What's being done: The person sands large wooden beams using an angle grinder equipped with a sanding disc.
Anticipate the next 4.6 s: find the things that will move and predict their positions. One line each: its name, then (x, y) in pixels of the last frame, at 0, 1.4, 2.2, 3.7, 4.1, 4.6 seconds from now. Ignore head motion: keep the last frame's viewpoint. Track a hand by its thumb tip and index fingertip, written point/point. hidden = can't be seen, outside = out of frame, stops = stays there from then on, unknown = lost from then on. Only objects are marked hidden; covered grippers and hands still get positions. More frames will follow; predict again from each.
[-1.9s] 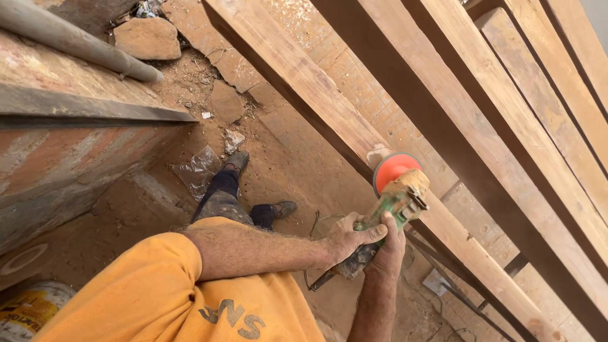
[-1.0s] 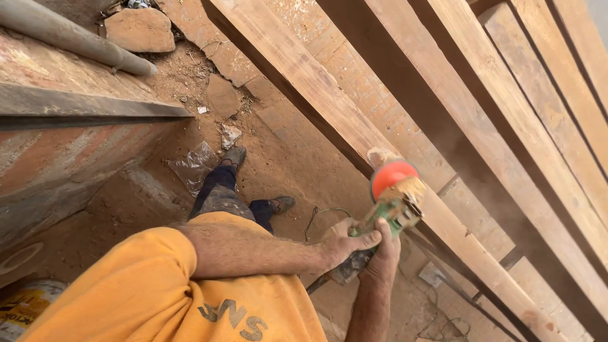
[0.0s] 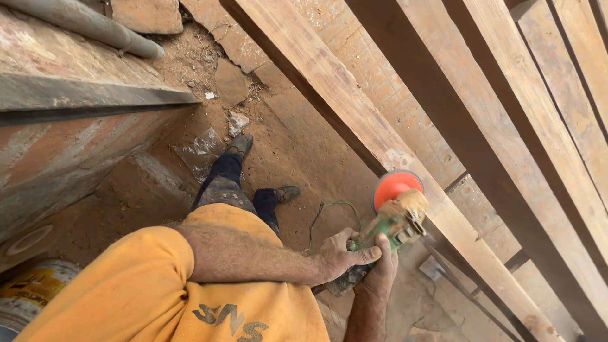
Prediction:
green angle grinder with orange sanding disc: (389, 228) (419, 241) (412, 224) (432, 274) (366, 187) (434, 240)
left hand: (374, 252)/(357, 243) (407, 254)/(389, 249) (404, 243)/(388, 239) (426, 292)/(413, 286) (363, 215)/(364, 217) (423, 258)/(410, 255)
right hand: (380, 234)/(374, 225) (415, 242)/(407, 231) (412, 229)/(399, 222) (431, 273)/(417, 262) (363, 198)/(359, 183) (430, 241)/(419, 232)

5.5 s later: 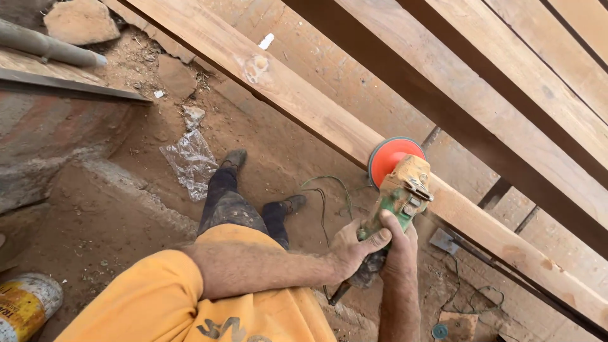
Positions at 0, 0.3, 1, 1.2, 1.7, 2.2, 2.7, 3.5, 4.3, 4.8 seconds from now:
green angle grinder with orange sanding disc: (395, 208) (405, 230) (335, 167) (394, 209) (333, 177) (289, 147) (419, 260) (332, 186) (437, 290) (390, 259)
long wooden beam with a pale knot: (353, 143) (353, 143) (353, 143) (353, 143) (353, 143) (353, 143) (353, 143) (353, 143) (353, 143) (353, 167)
left hand: (384, 234)/(377, 231) (394, 248)/(380, 245) (318, 193)/(328, 197) (380, 230)/(371, 231) (313, 203)/(327, 216) (272, 179)/(287, 192) (412, 272)/(399, 276) (311, 216)/(317, 221) (389, 325)/(396, 265) (295, 143)/(314, 91)
right hand: (387, 215)/(384, 207) (400, 227)/(395, 219) (320, 173)/(329, 171) (385, 213)/(382, 212) (324, 183)/(330, 176) (273, 158)/(287, 154) (423, 252)/(410, 243) (317, 198)/(324, 192) (428, 292)/(422, 275) (384, 249)/(393, 249)

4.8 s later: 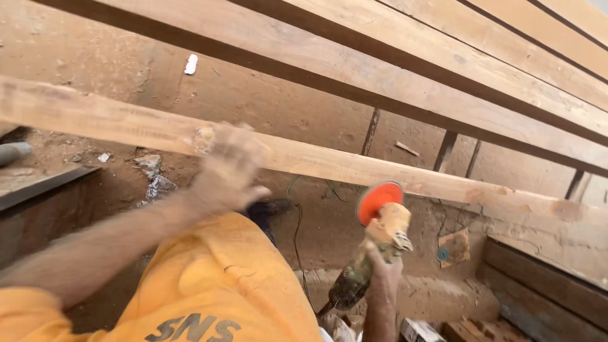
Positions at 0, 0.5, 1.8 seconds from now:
green angle grinder with orange sanding disc: (378, 245) (415, 235) (446, 229)
long wooden beam with a pale knot: (318, 161) (319, 160) (333, 168)
left hand: (264, 195)/(263, 149) (189, 140)/(187, 100) (195, 149)/(189, 107)
right hand: (370, 241)/(377, 233) (410, 222)/(415, 227) (445, 216)/(447, 220)

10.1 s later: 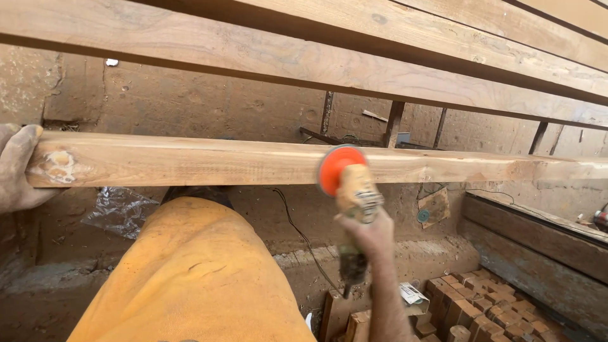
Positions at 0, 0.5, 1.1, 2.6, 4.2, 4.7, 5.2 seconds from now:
green angle grinder with orange sanding disc: (355, 211) (373, 236) (377, 231) (298, 239) (313, 221) (297, 284) (336, 288)
long wooden beam with a pale knot: (304, 164) (299, 169) (236, 169) (130, 173) (218, 169) (328, 137) (328, 137)
left hand: (78, 181)/(40, 131) (84, 182)/(47, 138) (70, 174)/(41, 135) (48, 182)/(26, 134) outside unknown
right hand: (341, 218)/(355, 208) (362, 236)/(375, 229) (369, 227)/(379, 224) (286, 234)/(299, 226) (309, 213)/(315, 210) (304, 285)/(299, 273) (344, 290)/(335, 278)

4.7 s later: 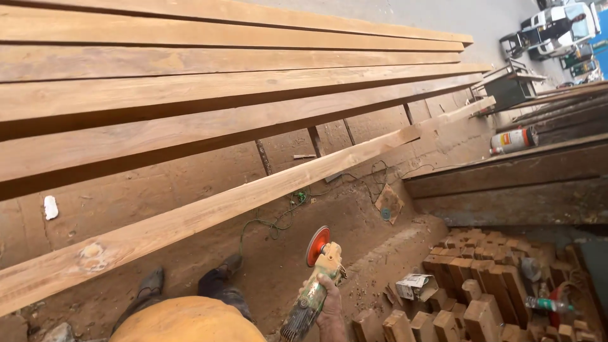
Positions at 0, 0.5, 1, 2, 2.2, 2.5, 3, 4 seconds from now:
green angle grinder with orange sanding disc: (317, 281) (349, 276) (383, 270) (408, 170) (385, 186) (422, 159) (432, 157) (433, 149)
long wooden beam with a pale knot: (271, 187) (271, 187) (298, 162) (325, 188) (326, 190) (329, 187) (339, 186) (346, 179)
right hand: (322, 276)/(314, 275) (355, 272)/(344, 271) (387, 267)/(377, 265) (404, 167)/(407, 170) (383, 190)/(389, 190) (417, 156)/(419, 159) (429, 153)/(430, 156) (430, 144)/(432, 145)

